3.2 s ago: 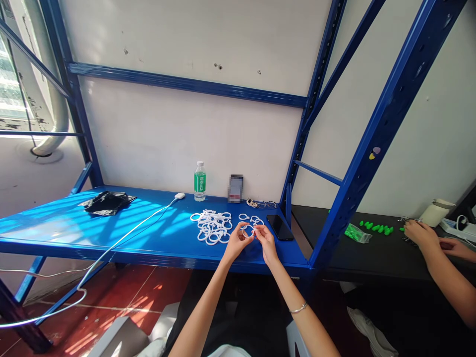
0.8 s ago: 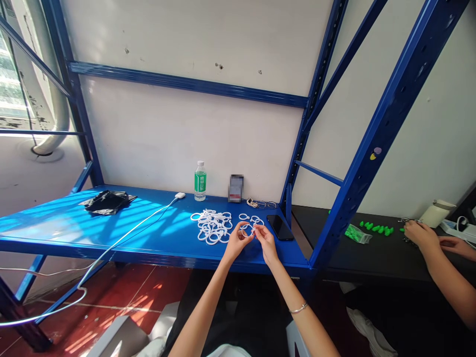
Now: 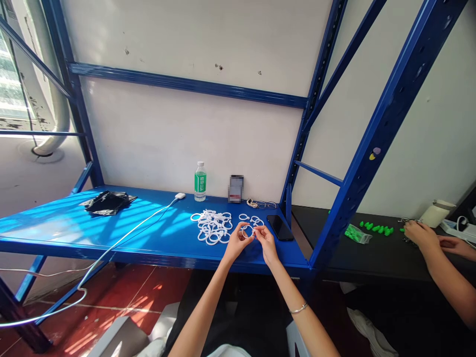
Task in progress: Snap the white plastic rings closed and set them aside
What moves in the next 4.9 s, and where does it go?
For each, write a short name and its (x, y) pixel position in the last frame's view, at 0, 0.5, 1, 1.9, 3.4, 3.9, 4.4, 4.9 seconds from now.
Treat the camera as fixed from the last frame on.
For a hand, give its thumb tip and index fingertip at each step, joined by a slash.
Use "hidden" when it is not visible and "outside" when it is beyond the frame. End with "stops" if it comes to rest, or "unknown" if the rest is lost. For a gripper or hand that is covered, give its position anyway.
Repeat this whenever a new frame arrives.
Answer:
left hand: (254, 236)/(250, 225) (254, 236)/(251, 226) (254, 236)/(250, 226) (254, 232)/(251, 235) (255, 234)/(251, 224) stops

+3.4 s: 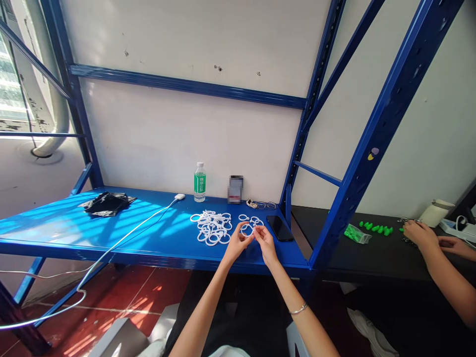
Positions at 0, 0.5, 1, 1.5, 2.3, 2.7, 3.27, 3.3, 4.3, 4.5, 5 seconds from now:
left hand: (255, 235)/(251, 224) (254, 235)/(250, 226) (255, 236)/(250, 227) (255, 237)/(250, 228) (256, 238)/(251, 228) (255, 237)/(250, 227) (255, 235)/(252, 226) (255, 235)/(253, 228) (246, 226)/(246, 244) (249, 228)/(250, 234) (254, 234)/(250, 226)

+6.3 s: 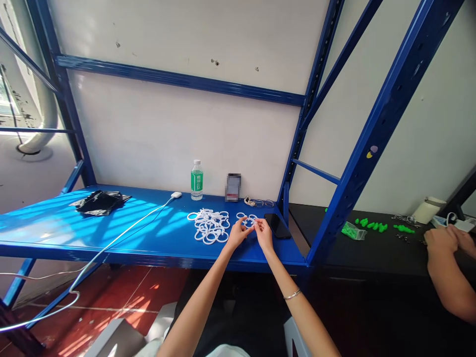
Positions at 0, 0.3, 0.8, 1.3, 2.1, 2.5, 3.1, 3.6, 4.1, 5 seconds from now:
white plastic ring: hidden hidden hidden hidden hidden hidden hidden (224, 225) (224, 225) (240, 223)
left hand: (254, 226)/(249, 219) (254, 227)/(249, 219) (253, 227)/(247, 221) (252, 227)/(246, 219) (252, 227)/(246, 221) (252, 226)/(247, 219) (240, 223)/(242, 220) (232, 228)/(234, 222) (232, 227)/(236, 223) (236, 226)/(240, 219)
right hand: (254, 222)/(254, 222) (254, 222)/(254, 223) (251, 224)/(252, 224) (248, 224)/(250, 224) (250, 224)/(250, 224) (251, 222)/(249, 221) (254, 222)/(254, 221) (254, 225)/(254, 221) (247, 227)/(244, 225) (250, 227)/(244, 221)

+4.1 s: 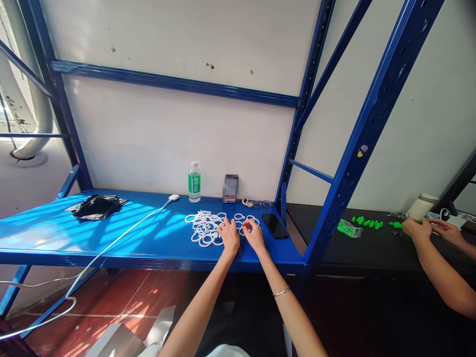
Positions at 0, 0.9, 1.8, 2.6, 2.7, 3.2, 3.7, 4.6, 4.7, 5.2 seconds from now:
white plastic ring: (222, 226) (238, 224) (243, 223) (239, 224) (238, 225) (238, 226) (238, 225) (243, 222) stops
left hand: (230, 228)/(234, 224) (234, 227)/(238, 219) (240, 222)/(243, 220) (234, 220)/(238, 219) (234, 220)/(237, 219) (235, 220)/(239, 219) (235, 219)/(238, 219) (244, 219)/(244, 227) stops

